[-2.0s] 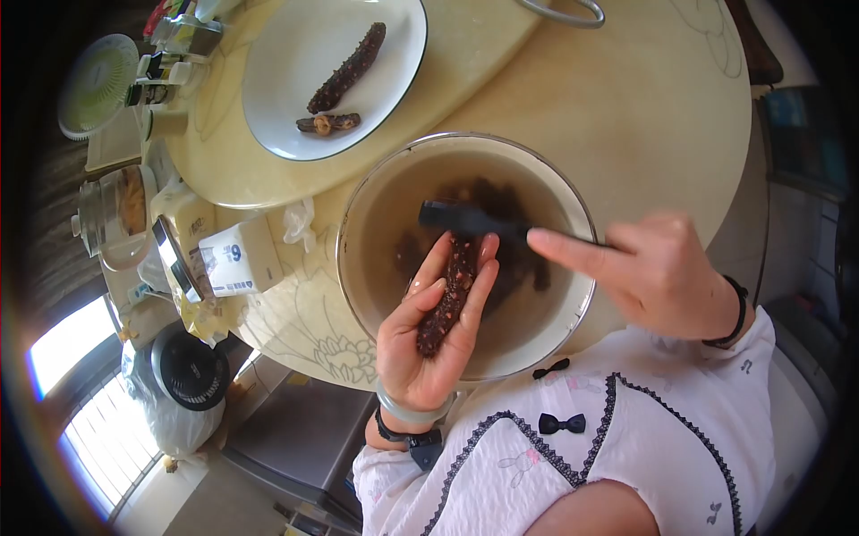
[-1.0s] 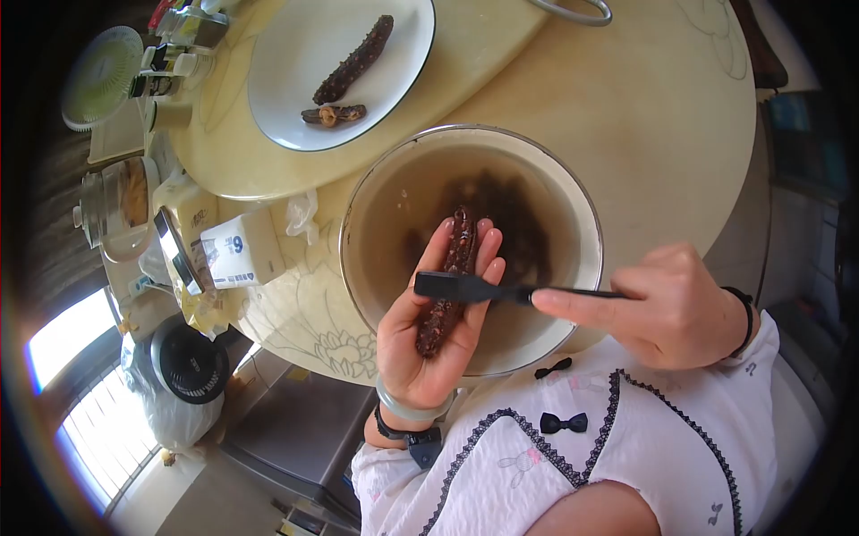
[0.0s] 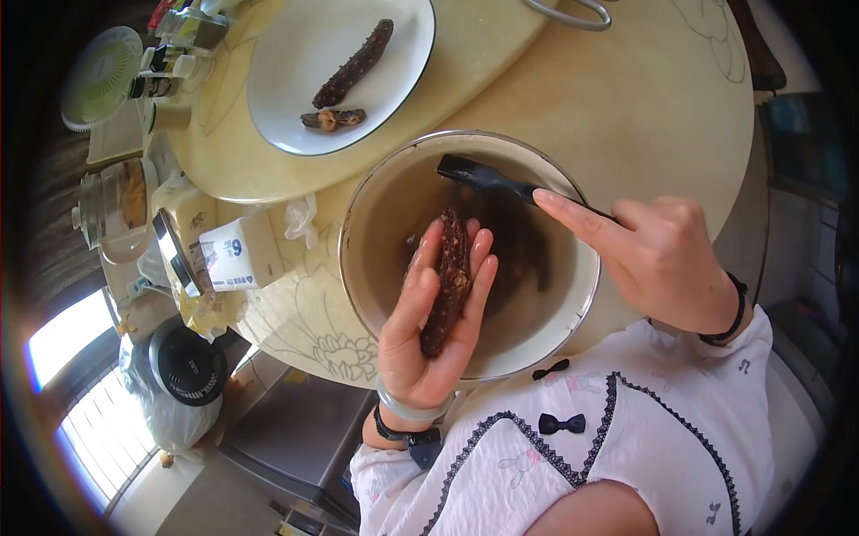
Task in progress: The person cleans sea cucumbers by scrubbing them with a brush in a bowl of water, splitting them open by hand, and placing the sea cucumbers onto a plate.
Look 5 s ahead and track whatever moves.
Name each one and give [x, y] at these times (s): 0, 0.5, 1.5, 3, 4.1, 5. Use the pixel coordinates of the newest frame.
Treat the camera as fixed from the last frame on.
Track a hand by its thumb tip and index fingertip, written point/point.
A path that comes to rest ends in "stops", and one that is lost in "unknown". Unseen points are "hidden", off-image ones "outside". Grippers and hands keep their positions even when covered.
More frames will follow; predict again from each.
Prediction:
black scrubbing brush: [534, 194] [518, 297] [534, 205] [518, 275] [522, 287] [526, 253]
left hand: [427, 286]/[433, 217] [439, 289]/[446, 215] [455, 286]/[451, 221] [456, 289]/[447, 221] [448, 294]/[451, 222] [431, 285]/[449, 215]
right hand: [609, 234]/[540, 194] [599, 319]/[533, 302] [610, 242]/[548, 205] [607, 293]/[535, 276] [609, 296]/[538, 275] [607, 291]/[541, 263]

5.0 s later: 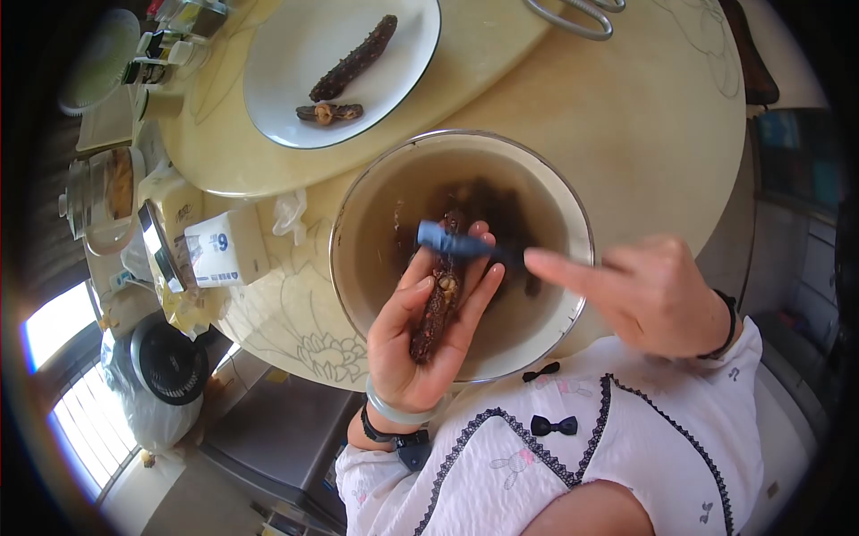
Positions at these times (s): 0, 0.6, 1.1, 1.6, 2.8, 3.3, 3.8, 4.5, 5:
black scrubbing brush: [521, 256] [518, 252] [527, 202] [523, 230] [520, 235] [521, 234] [512, 280] [527, 207] [498, 334]
left hand: [425, 286]/[443, 216] [431, 294]/[448, 218] [425, 297]/[436, 217] [446, 305]/[441, 219] [410, 276]/[448, 219] [410, 280]/[442, 221] [405, 278]/[446, 219] [405, 276]/[425, 216] [408, 275]/[431, 214]
right hand: [600, 295]/[537, 265] [591, 292]/[535, 265] [597, 241]/[536, 203] [601, 260]/[540, 231] [605, 277]/[541, 237] [598, 275]/[540, 237] [597, 305]/[530, 281] [602, 248]/[544, 208] [584, 336]/[521, 316]

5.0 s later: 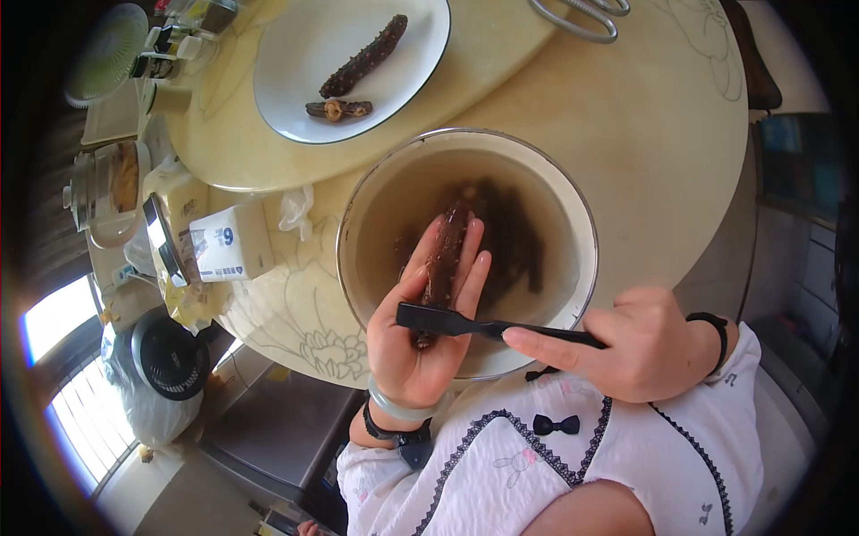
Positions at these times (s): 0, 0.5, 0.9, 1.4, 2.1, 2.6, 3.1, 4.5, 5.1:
black scrubbing brush: [502, 331] [517, 267] [542, 213] [526, 262] [507, 347] [538, 222] [509, 310] [497, 345] [542, 201]
right hand: [588, 334]/[525, 312] [576, 317]/[528, 270] [607, 260]/[551, 214] [582, 312]/[534, 269] [581, 352]/[522, 326] [610, 265]/[553, 227] [583, 347]/[517, 325] [589, 351]/[518, 335] [614, 245]/[559, 201]

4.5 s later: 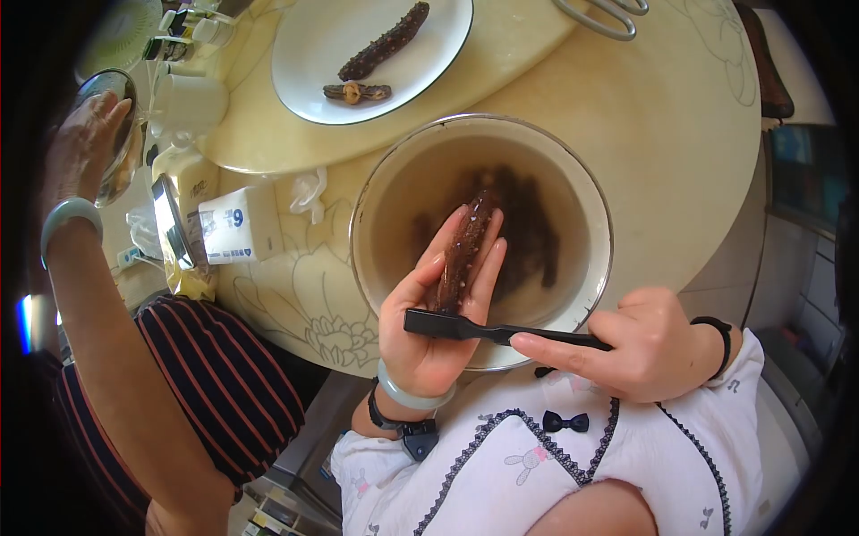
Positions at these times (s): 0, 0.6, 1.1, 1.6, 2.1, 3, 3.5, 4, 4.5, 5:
black scrubbing brush: [507, 335] [558, 192] [523, 280] [538, 239] [538, 221] [548, 212] [515, 303] [509, 291] [544, 214] [558, 189]
left hand: [433, 255]/[459, 200] [427, 260]/[454, 202] [435, 257]/[467, 207] [431, 257]/[455, 207] [442, 266]/[469, 209] [431, 259]/[454, 204] [436, 261]/[460, 202] [424, 246]/[464, 205] [424, 246]/[461, 201] [415, 240]/[451, 196]
right hand: [599, 345]/[530, 324] [627, 240]/[575, 192] [609, 314]/[541, 280] [614, 274]/[562, 228] [601, 287]/[544, 242] [623, 253]/[570, 201] [598, 339]/[529, 320] [605, 309]/[541, 269] [600, 288]/[548, 235] [626, 245]/[572, 191]

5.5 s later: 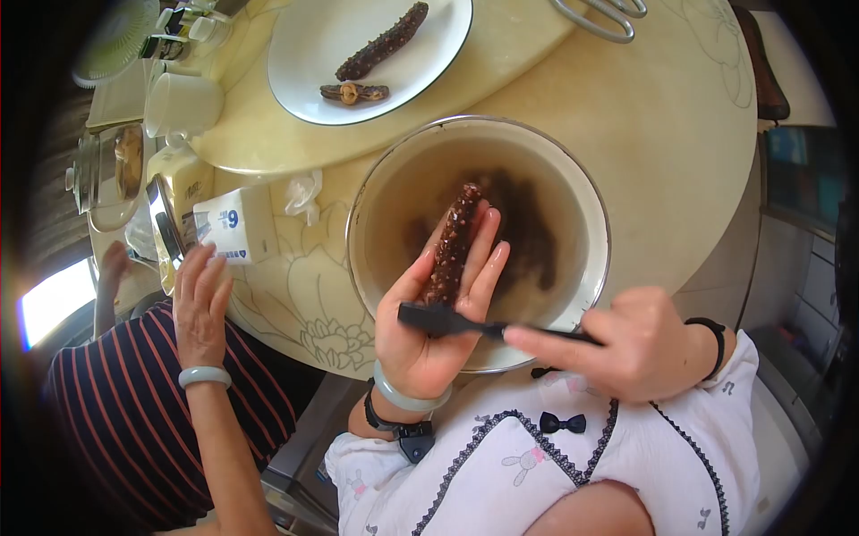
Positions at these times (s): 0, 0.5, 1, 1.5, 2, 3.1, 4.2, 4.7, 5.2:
dark brown spiky sea cucumber: [451, 256] [454, 259] [453, 258] [456, 262] [446, 259] [401, 274] [464, 255] [467, 236] [457, 252]
black scrubbing brush: [499, 330] [551, 198] [510, 328] [553, 199] [521, 275] [587, 198] [561, 188] [536, 271] [536, 271]
left hand: [423, 246]/[460, 198] [427, 247]/[460, 198] [425, 248]/[455, 198] [429, 250]/[462, 202] [421, 246]/[458, 200] [377, 292]/[388, 200] [432, 265]/[446, 235] [442, 261]/[453, 252] [433, 263]/[445, 255]
right hand: [584, 341]/[523, 311] [616, 259]/[563, 217] [589, 342]/[523, 316] [620, 251]/[561, 205] [585, 328]/[525, 291] [637, 247]/[612, 195] [616, 198]/[574, 167] [502, 224]/[490, 217] [498, 254]/[457, 231]

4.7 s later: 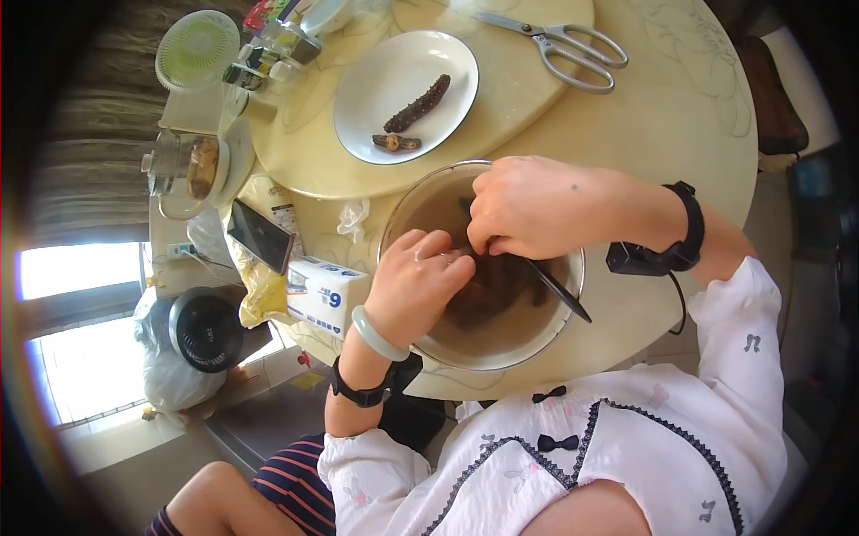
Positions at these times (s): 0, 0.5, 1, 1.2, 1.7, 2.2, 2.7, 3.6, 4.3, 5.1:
dark brown spiky sea cucumber: [470, 255] [459, 265] [455, 241] [454, 241] [425, 252] [441, 250] [462, 254] [469, 254] [463, 250] [468, 256]
left hand: [451, 275]/[459, 266] [441, 273]/[449, 265] [450, 268]/[448, 255] [448, 270]/[450, 258] [436, 286]/[440, 271] [436, 278]/[439, 266] [447, 279]/[443, 263] [450, 270]/[443, 257] [446, 263]/[443, 250] [441, 268]/[444, 252]
right hand: [497, 246]/[489, 241] [493, 269]/[460, 248] [498, 256]/[501, 257] [504, 251]/[508, 249] [459, 282]/[481, 256] [470, 259]/[484, 246] [488, 249]/[493, 237] [497, 244]/[486, 230] [495, 229]/[484, 218] [511, 241]/[483, 245]

